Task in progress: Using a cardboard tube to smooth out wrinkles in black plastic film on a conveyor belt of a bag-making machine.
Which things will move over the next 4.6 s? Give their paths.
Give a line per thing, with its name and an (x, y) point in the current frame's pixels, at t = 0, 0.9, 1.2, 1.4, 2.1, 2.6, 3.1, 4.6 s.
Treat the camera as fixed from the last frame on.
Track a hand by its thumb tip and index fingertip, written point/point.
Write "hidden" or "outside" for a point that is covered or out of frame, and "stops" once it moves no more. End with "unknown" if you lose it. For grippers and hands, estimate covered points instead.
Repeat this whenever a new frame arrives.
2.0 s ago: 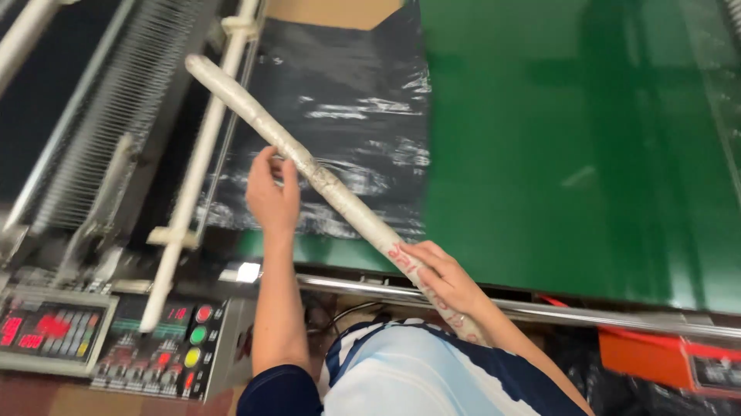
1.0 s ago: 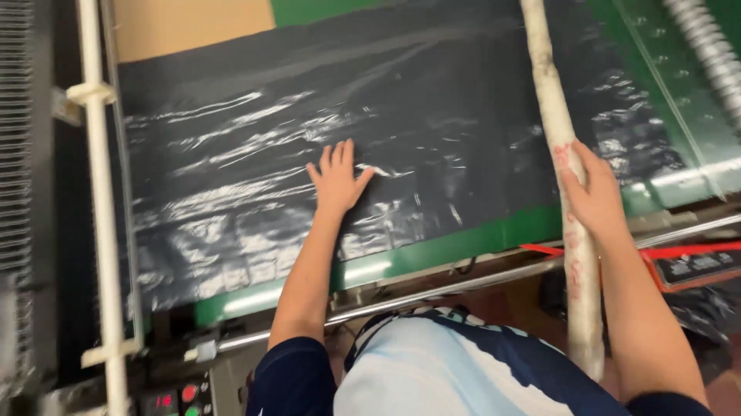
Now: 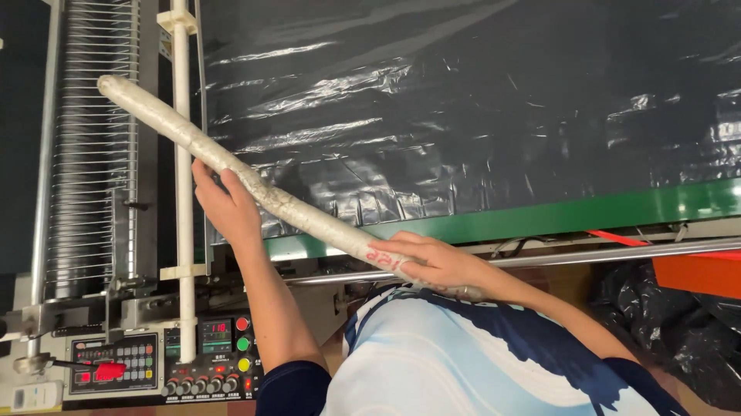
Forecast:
long white cardboard tube with red lettering: (295, 211) (672, 190) (740, 187) (682, 167) (309, 208) (689, 179) (617, 130) (738, 203)
left hand: (224, 168)/(199, 156) (373, 129)/(351, 109) (400, 134)/(375, 108) (393, 131)/(367, 107) (221, 146)/(189, 134) (361, 121)/(334, 105) (354, 116)/(326, 102) (382, 127)/(359, 106)
right hand: (403, 265)/(376, 244) (673, 192)/(670, 164) outside (687, 193)/(693, 156) (414, 259)/(385, 238) (702, 190)/(690, 158) (638, 187)/(636, 148) (735, 230)/outside

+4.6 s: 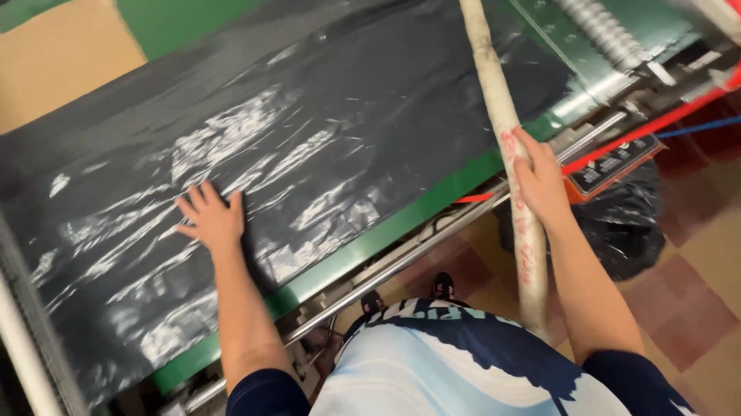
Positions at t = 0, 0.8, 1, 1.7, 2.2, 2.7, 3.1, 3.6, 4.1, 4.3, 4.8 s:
long white cardboard tube with red lettering: (511, 141) (189, 311) (275, 241) (491, 131) (250, 228) (272, 221) (521, 144) (507, 125) (200, 298) (214, 279) (491, 132)
left hand: (235, 193)/(204, 184) (44, 314)/(12, 313) (115, 243)/(94, 240) (234, 195)/(202, 189) (79, 283)/(46, 275) (101, 238)/(83, 234) (282, 186)/(253, 168) (285, 184)/(256, 168) (53, 316)/(23, 315) (85, 283)/(63, 280) (234, 202)/(202, 195)
right hand: (518, 161)/(513, 129) (322, 307)/(285, 300) (367, 264)/(336, 247) (505, 155)/(498, 125) (353, 263)/(326, 244) (348, 246)/(329, 234) (519, 148)/(508, 123) (513, 130)/(506, 102) (324, 297)/(293, 285) (323, 288)/(292, 279) (500, 143)/(491, 121)

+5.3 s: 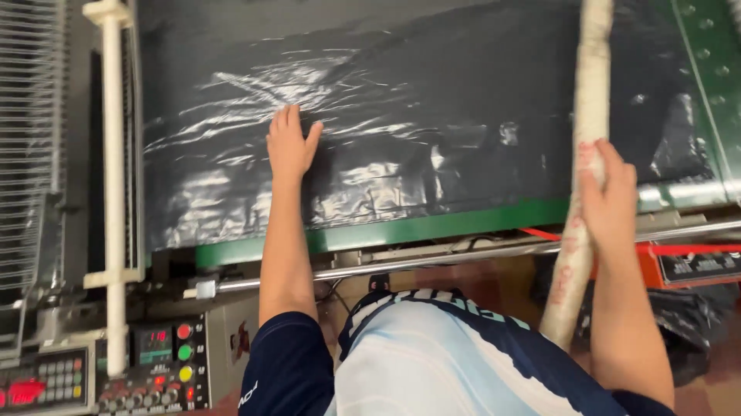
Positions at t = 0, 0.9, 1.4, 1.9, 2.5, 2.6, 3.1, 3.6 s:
long white cardboard tube with red lettering: (591, 150) (445, 160) (628, 159) (358, 158) (390, 166) (487, 179) (633, 175) (355, 166)
left hand: (317, 125)/(295, 107) (262, 119)/(240, 111) (333, 129)/(305, 110) (208, 143)/(185, 127) (239, 125)/(226, 118) (274, 122)/(253, 109) (324, 133)/(300, 114) (222, 147)/(202, 131)
right hand: (587, 175)/(597, 145) (475, 214)/(464, 188) (629, 181)/(637, 156) (431, 229)/(413, 201) (443, 219)/(427, 192) (497, 195)/(489, 168) (635, 173)/(644, 149) (441, 234)/(419, 207)

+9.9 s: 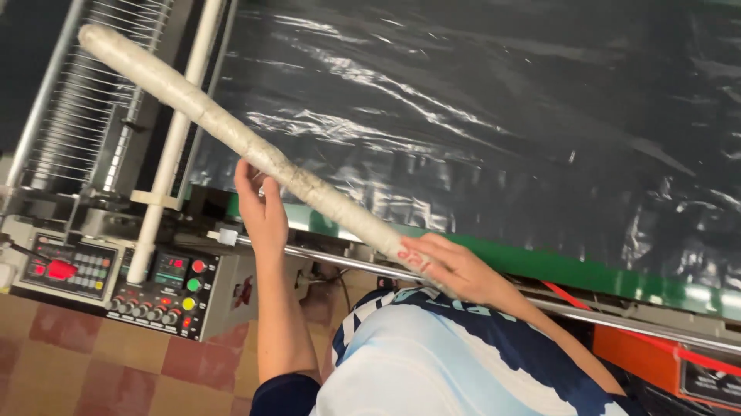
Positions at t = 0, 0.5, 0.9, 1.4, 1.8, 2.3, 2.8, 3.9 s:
long white cardboard tube with red lettering: (299, 183) (283, 168) (530, 189) (715, 249) (432, 160) (318, 179) (676, 264) (337, 179)
left hand: (267, 179)/(245, 158) (230, 139)/(223, 126) (349, 100)/(333, 81) (395, 124)/(378, 97) (316, 113)/(296, 88) (224, 116)/(211, 95) (394, 119)/(373, 96) (233, 107)/(224, 82)
right hand: (428, 264)/(405, 240) (381, 243)/(357, 218) (532, 220)/(542, 211) (710, 270)/(732, 240) (497, 234)/(485, 203) (397, 239)/(373, 215) (679, 297)/(685, 263) (418, 234)/(393, 212)

